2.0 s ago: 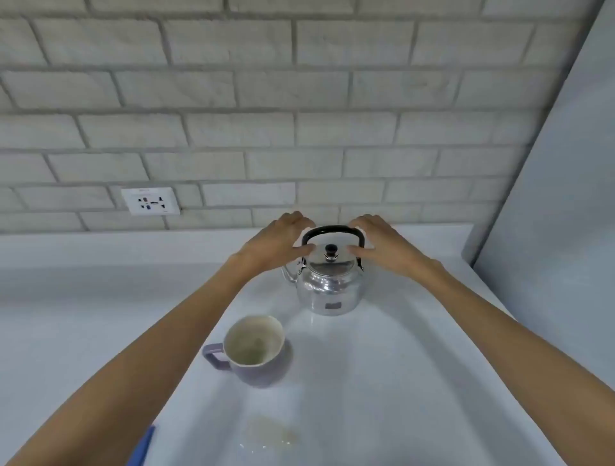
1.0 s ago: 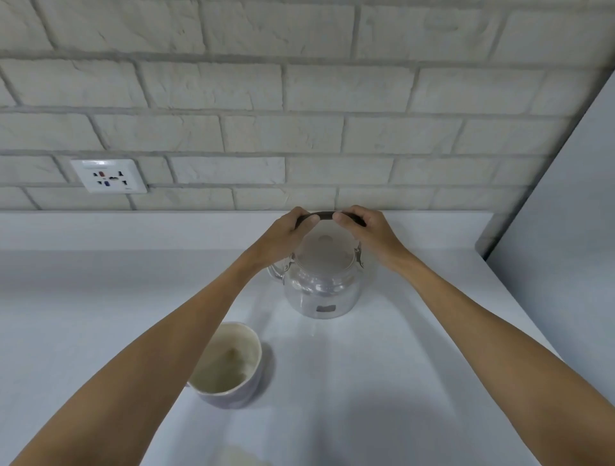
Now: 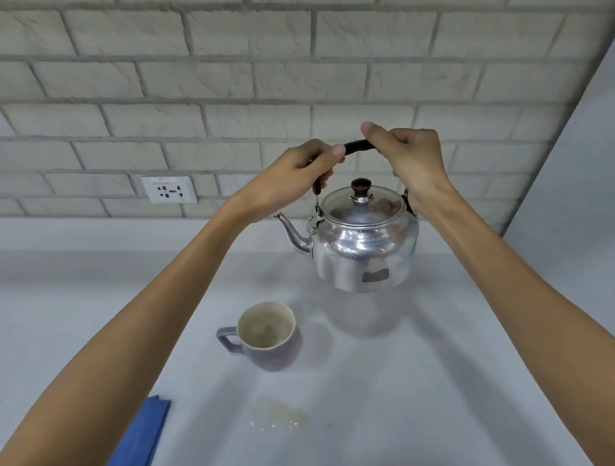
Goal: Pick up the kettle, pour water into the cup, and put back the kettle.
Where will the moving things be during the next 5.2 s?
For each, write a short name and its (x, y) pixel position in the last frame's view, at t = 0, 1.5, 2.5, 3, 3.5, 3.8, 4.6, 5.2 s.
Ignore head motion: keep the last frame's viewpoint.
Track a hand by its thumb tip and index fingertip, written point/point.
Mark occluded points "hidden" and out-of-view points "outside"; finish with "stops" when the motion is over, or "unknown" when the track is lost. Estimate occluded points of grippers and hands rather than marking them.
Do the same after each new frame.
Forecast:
silver kettle with black handle: (363, 236) (372, 301) (378, 291) (381, 289) (385, 288) (389, 281) (364, 304) (355, 273)
left hand: (340, 146)/(341, 164) (241, 319)/(241, 340) (241, 319)/(227, 343) (241, 317)/(228, 342) (241, 317)/(231, 339) (242, 318)/(231, 339) (209, 291)/(227, 298) (345, 194)/(343, 214)
right hand: (364, 124)/(393, 156) (321, 216)/(359, 239) (321, 206)/(363, 227) (321, 205)/(360, 226) (322, 203)/(364, 223) (323, 196)/(360, 217) (349, 205)/(386, 229) (362, 189)/(381, 210)

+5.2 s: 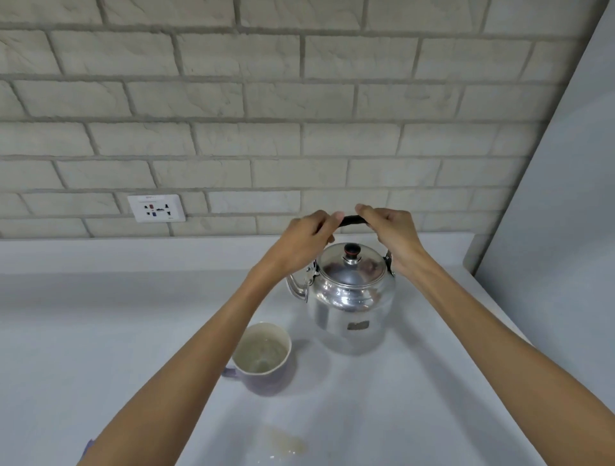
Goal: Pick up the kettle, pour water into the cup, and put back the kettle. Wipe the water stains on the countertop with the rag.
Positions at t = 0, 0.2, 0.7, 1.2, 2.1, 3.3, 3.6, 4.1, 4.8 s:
silver kettle with black handle: (351, 290) (343, 291) (335, 290) stops
folded blue rag: (88, 448) (88, 448) (88, 448) (88, 448) (88, 448) outside outside outside outside
left hand: (339, 212)/(337, 231) (335, 219)/(334, 238) (328, 227)/(321, 248) (328, 229)/(319, 246) (316, 250)/(322, 255) outside outside outside outside
right hand: (354, 206)/(374, 226) (348, 214)/(369, 234) (339, 224)/(359, 241) (340, 225)/(359, 243) (352, 249)/(346, 249) (126, 449)/(160, 420) (129, 449)/(136, 462) (176, 420)/(184, 416) (241, 441)/(245, 416)

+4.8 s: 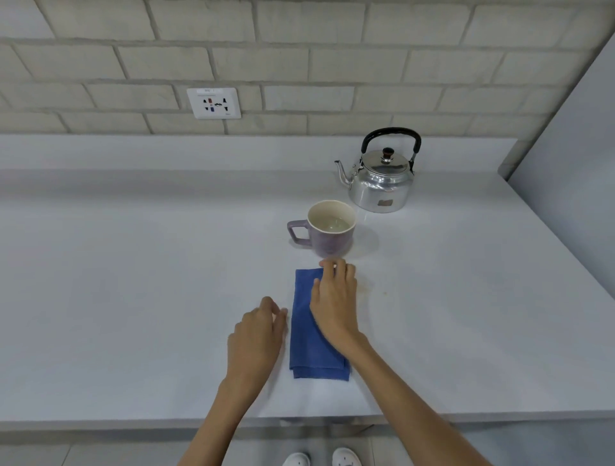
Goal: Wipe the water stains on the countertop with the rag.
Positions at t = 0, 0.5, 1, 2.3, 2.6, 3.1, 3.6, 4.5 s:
folded blue rag: (318, 325) (339, 348) (355, 313) (409, 348) (444, 305) (403, 332) (394, 309) (298, 325)
left hand: (281, 307)/(274, 313) (277, 306)/(275, 286) (281, 309)/(275, 285) (284, 312)/(275, 286) (284, 312)/(275, 286) (285, 311)/(276, 286) (285, 311)/(276, 285) (279, 298)/(277, 275)
right hand: (322, 279)/(322, 265) (311, 326)/(317, 296) (327, 294)/(332, 266) (378, 330)/(375, 299) (424, 283)/(417, 263) (379, 315)/(370, 288) (369, 291)/(366, 267) (288, 290)/(284, 269)

